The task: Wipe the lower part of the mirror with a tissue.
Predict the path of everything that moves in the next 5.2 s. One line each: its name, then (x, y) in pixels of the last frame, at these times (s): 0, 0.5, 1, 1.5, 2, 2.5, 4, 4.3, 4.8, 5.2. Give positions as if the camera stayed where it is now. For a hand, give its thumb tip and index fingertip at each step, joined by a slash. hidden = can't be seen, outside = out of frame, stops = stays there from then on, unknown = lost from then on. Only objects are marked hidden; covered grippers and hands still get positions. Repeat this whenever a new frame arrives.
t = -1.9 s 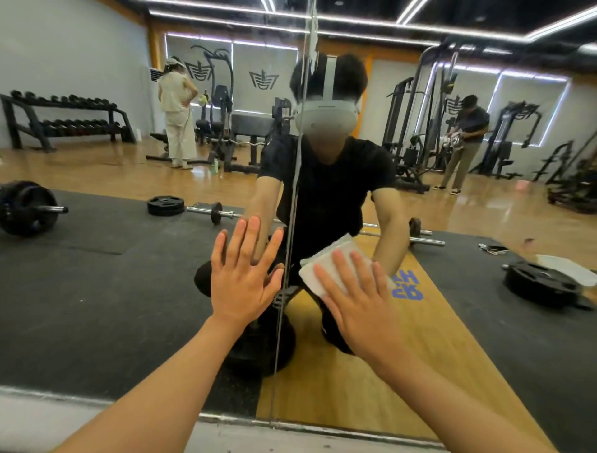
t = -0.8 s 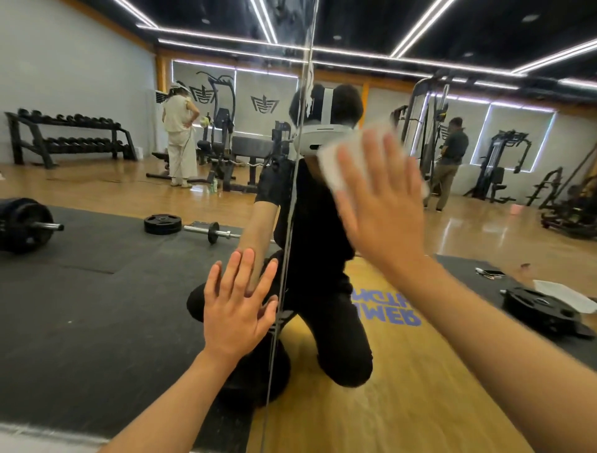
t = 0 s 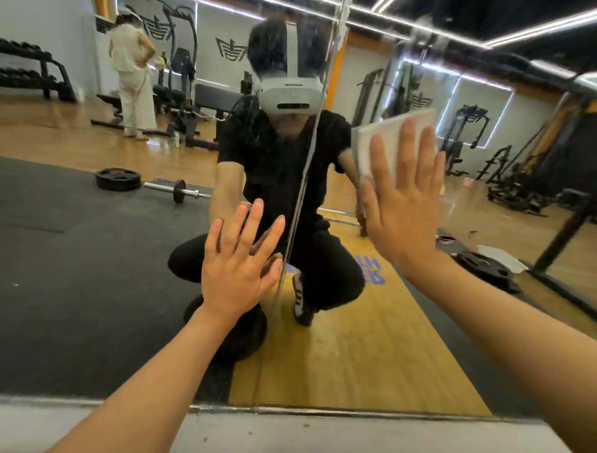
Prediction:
white folded tissue: (398, 159) (408, 183) (404, 185) (408, 77) (547, 63) (400, 41) (446, 125) (379, 246) (425, 238) (507, 172)
left hand: (276, 250)/(273, 212) (281, 245)/(273, 208) (342, 181)/(332, 130) (341, 186)/(336, 136) (348, 184)/(339, 138) (339, 189)/(335, 142) stops
right hand: (371, 176)/(385, 132) (386, 204)/(396, 162) (379, 205)/(407, 160) (385, 109)/(402, 44) (511, 95)/(533, 34) (378, 86)/(380, 14) (429, 159)/(424, 115) (368, 272)/(358, 243) (414, 265)/(403, 236) (477, 204)/(488, 164)

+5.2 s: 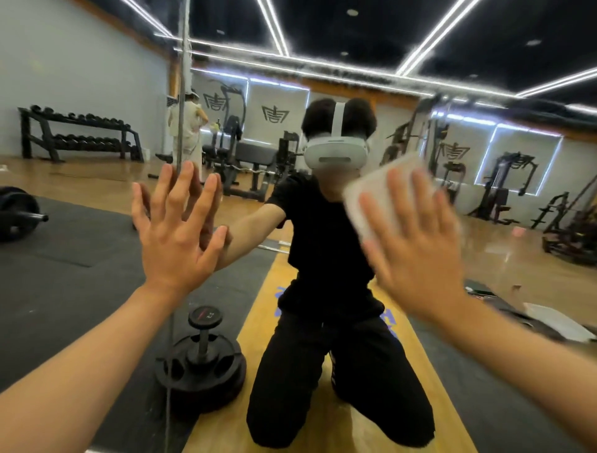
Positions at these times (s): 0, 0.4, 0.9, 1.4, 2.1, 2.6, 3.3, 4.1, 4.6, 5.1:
white folded tissue: (394, 201) (400, 177) (329, 220) (281, 260) (314, 236) (301, 340) (317, 307) (357, 317) (350, 329) (300, 384)
left hand: (221, 218)/(207, 172) (222, 216)/(207, 169) (221, 217)/(209, 171) (223, 216)/(208, 173) (221, 217)/(207, 173) (222, 236)/(200, 191) (234, 302)/(223, 260) stops
right hand: (370, 237)/(369, 192) (372, 208)/(376, 161) (312, 240)/(307, 199) (275, 283)/(256, 248) (301, 254)/(295, 217) (293, 362)/(279, 329) (307, 328)/(299, 298) (355, 344)/(342, 303) (337, 353)/(334, 316) (309, 401)/(280, 376)

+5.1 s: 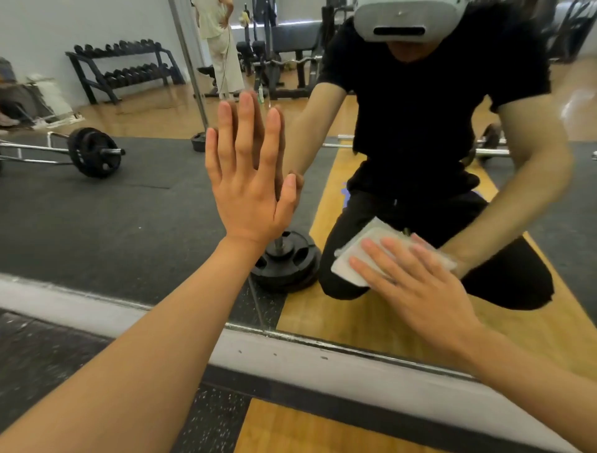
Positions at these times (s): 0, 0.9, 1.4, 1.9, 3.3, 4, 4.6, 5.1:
white folded tissue: (384, 254) (301, 313) (390, 345) (401, 171) (480, 203) (528, 58) outside outside
left hand: (292, 162)/(267, 110) (289, 163)/(262, 114) (290, 162)/(262, 115) (290, 163)/(264, 110) (289, 164)/(262, 109) (392, 104)/(387, 17) (399, 100)/(401, 2) (393, 102)/(376, 24)
right hand: (397, 272)/(360, 247) (312, 330)/(282, 314) (409, 356)/(365, 339) (389, 209)/(373, 168) (473, 239)/(466, 194) (478, 110)/(506, 19) outside outside

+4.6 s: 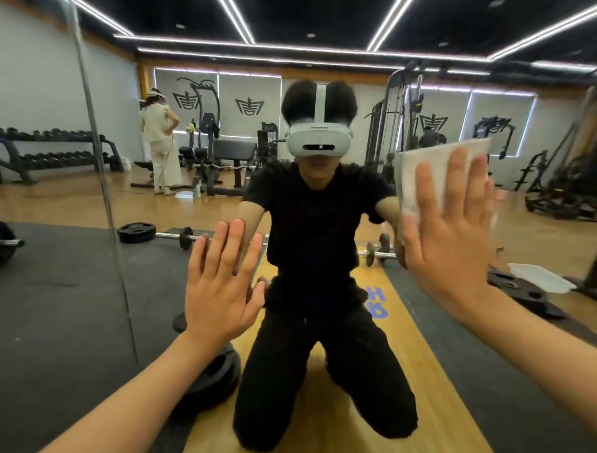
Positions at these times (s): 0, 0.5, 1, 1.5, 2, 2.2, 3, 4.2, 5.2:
white folded tissue: (446, 190) (385, 175) (320, 132) (539, 146) (280, 127) (271, 180) (322, 334) (319, 412) (296, 369)
left hand: (261, 271)/(254, 227) (258, 272)/(245, 229) (263, 271)/(250, 228) (262, 271)/(249, 229) (262, 272)/(252, 227) (260, 271)/(249, 227) (257, 270)/(249, 227) (256, 270)/(246, 228) (254, 269)/(239, 228)
right hand: (412, 205)/(433, 157) (373, 208)/(369, 161) (290, 166)/(296, 114) (502, 177)/(516, 122) (252, 160)/(252, 105) (259, 215)/(245, 171) (313, 361)/(300, 328) (326, 436)/(302, 405) (289, 388)/(283, 365)

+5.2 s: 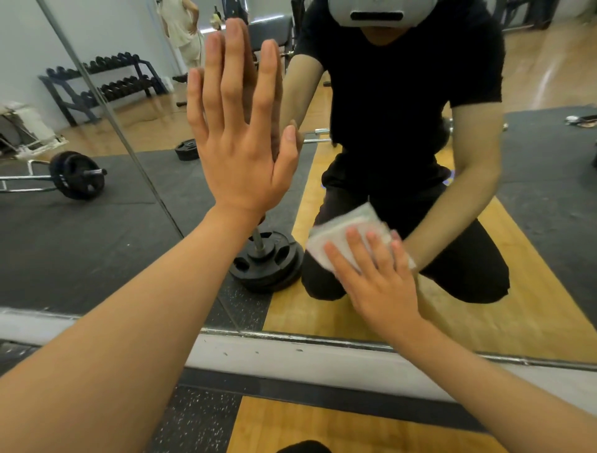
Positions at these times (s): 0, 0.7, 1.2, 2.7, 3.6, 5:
white folded tissue: (354, 243) (351, 317) (388, 334) (440, 276) (422, 263) outside
left hand: (281, 112)/(249, 52) (286, 115)/(262, 50) (281, 114)/(250, 50) (282, 116)/(254, 47) (282, 116)/(248, 45) (287, 123)/(253, 49)
right hand: (349, 264)/(338, 238) (362, 330)/(334, 313) (414, 363)/(369, 325) (423, 297)/(419, 263) (412, 285)/(399, 253) (272, 27)/outside

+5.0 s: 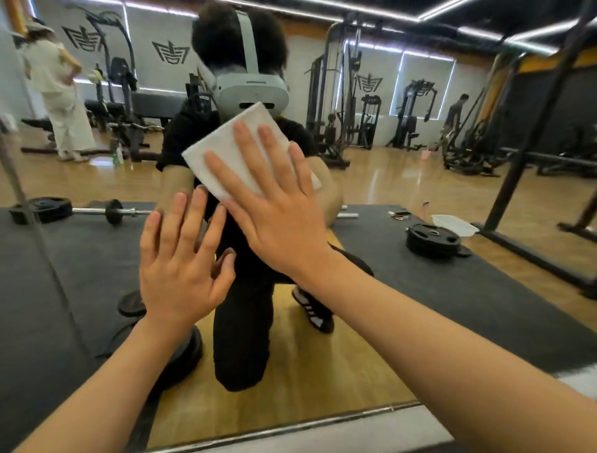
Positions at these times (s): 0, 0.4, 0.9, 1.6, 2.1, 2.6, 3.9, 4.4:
white folded tissue: (247, 159) (426, 193) (423, 196) (421, 179) (439, 137) (503, 92) (425, 90) (406, 226)
left hand: (225, 246)/(209, 201) (226, 246)/(211, 201) (241, 242)/(221, 202) (339, 215)/(328, 166) (333, 217)/(336, 165) (334, 217)/(334, 167) stops
right hand: (229, 195)/(218, 151) (403, 212)/(415, 172) (403, 216)/(416, 179) (399, 203)/(412, 159) (410, 155)/(428, 108) (482, 123)/(498, 72) (395, 111)/(408, 57) (388, 251)/(385, 218)

